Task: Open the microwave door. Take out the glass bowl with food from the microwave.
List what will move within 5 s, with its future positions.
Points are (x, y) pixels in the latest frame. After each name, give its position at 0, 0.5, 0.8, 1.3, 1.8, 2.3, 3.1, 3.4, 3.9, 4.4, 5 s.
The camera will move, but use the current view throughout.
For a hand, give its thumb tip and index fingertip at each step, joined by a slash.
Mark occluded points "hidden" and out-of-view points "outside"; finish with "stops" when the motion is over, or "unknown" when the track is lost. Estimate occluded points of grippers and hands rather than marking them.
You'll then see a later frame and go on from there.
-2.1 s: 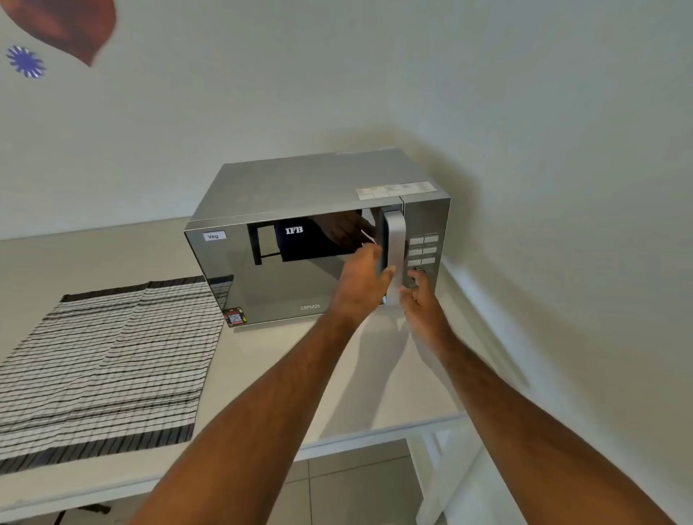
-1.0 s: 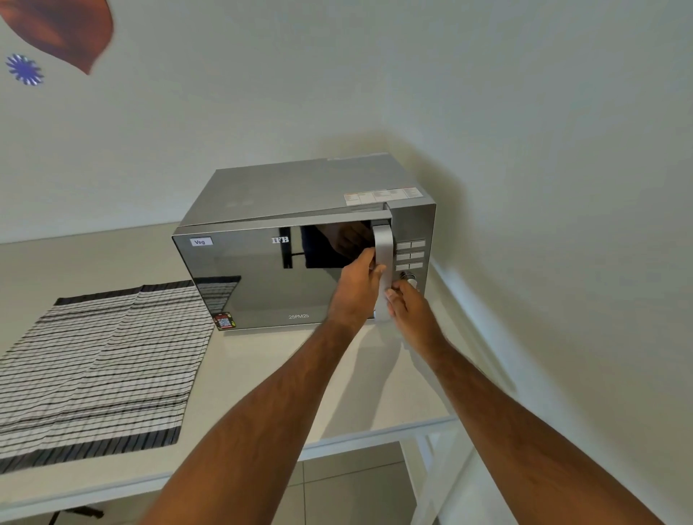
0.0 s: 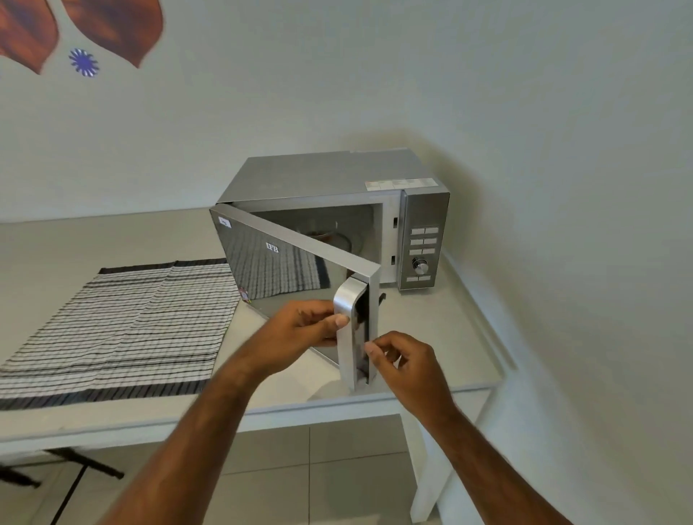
mirrored microwave door: (290, 284) (247, 316) (217, 324) (200, 328) (185, 321) stops
glass bowl with orange food: hidden (318, 236) (318, 236) (318, 236) (318, 236) (318, 236) (318, 237) (318, 239) (318, 240) (322, 255) (331, 307)
left hand: (338, 316)/(353, 318) (203, 356)/(230, 380) (132, 370)/(173, 389) (97, 290)/(127, 319) (315, 253)/(298, 258) (329, 253)/(311, 255) (305, 224)/(296, 228) (307, 226)/(300, 226) (301, 232)/(301, 237) (301, 252)/(307, 258) (303, 305)/(307, 309)
right hand: (369, 343)/(373, 355) (347, 346)/(355, 351) (349, 340)/(364, 318) (360, 324)/(375, 300) (360, 306)/(367, 292) (355, 270)/(359, 266) (334, 226)/(332, 231) (331, 224)/(331, 234) (330, 229)/(330, 235) (338, 248)/(342, 247) (350, 299)/(359, 299)

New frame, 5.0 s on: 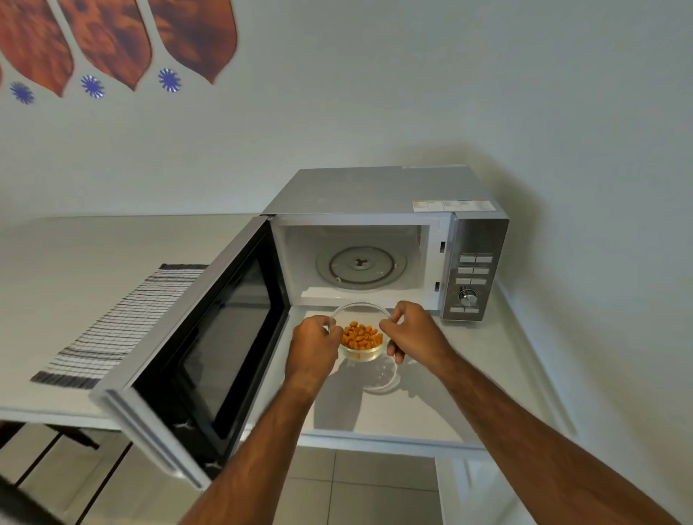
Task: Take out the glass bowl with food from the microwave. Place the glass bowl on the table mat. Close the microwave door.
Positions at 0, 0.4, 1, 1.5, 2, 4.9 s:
mirrored microwave door: (211, 341) (211, 341) (211, 341) (211, 341) (211, 341) (338, 303)
glass bowl with orange food: (361, 332) (336, 376) (213, 511) outside (72, 413) (145, 356)
left hand: (332, 327)/(336, 331) (303, 372)/(303, 358) (174, 510)/(190, 475) outside/(26, 487) (43, 401)/(59, 383) (371, 354)/(380, 341)
right hand: (383, 326)/(392, 327) (360, 367)/(371, 368) (259, 492)/(271, 485) (97, 520)/(113, 514) (102, 403)/(111, 405) (323, 394)/(323, 391)

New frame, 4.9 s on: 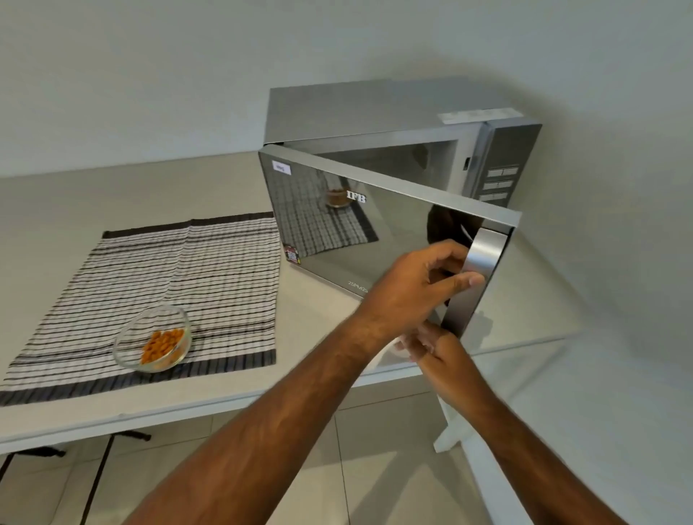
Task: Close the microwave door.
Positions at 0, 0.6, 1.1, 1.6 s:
mirrored microwave door: (374, 238) (379, 215) (374, 205) (368, 201)
left hand: (473, 277)/(471, 263) (491, 219)/(485, 204) (483, 184)/(479, 179) (479, 174)/(473, 169)
right hand: (399, 330)/(391, 328) (477, 271)/(478, 258) (476, 228)/(469, 229) (470, 215)/(464, 218)

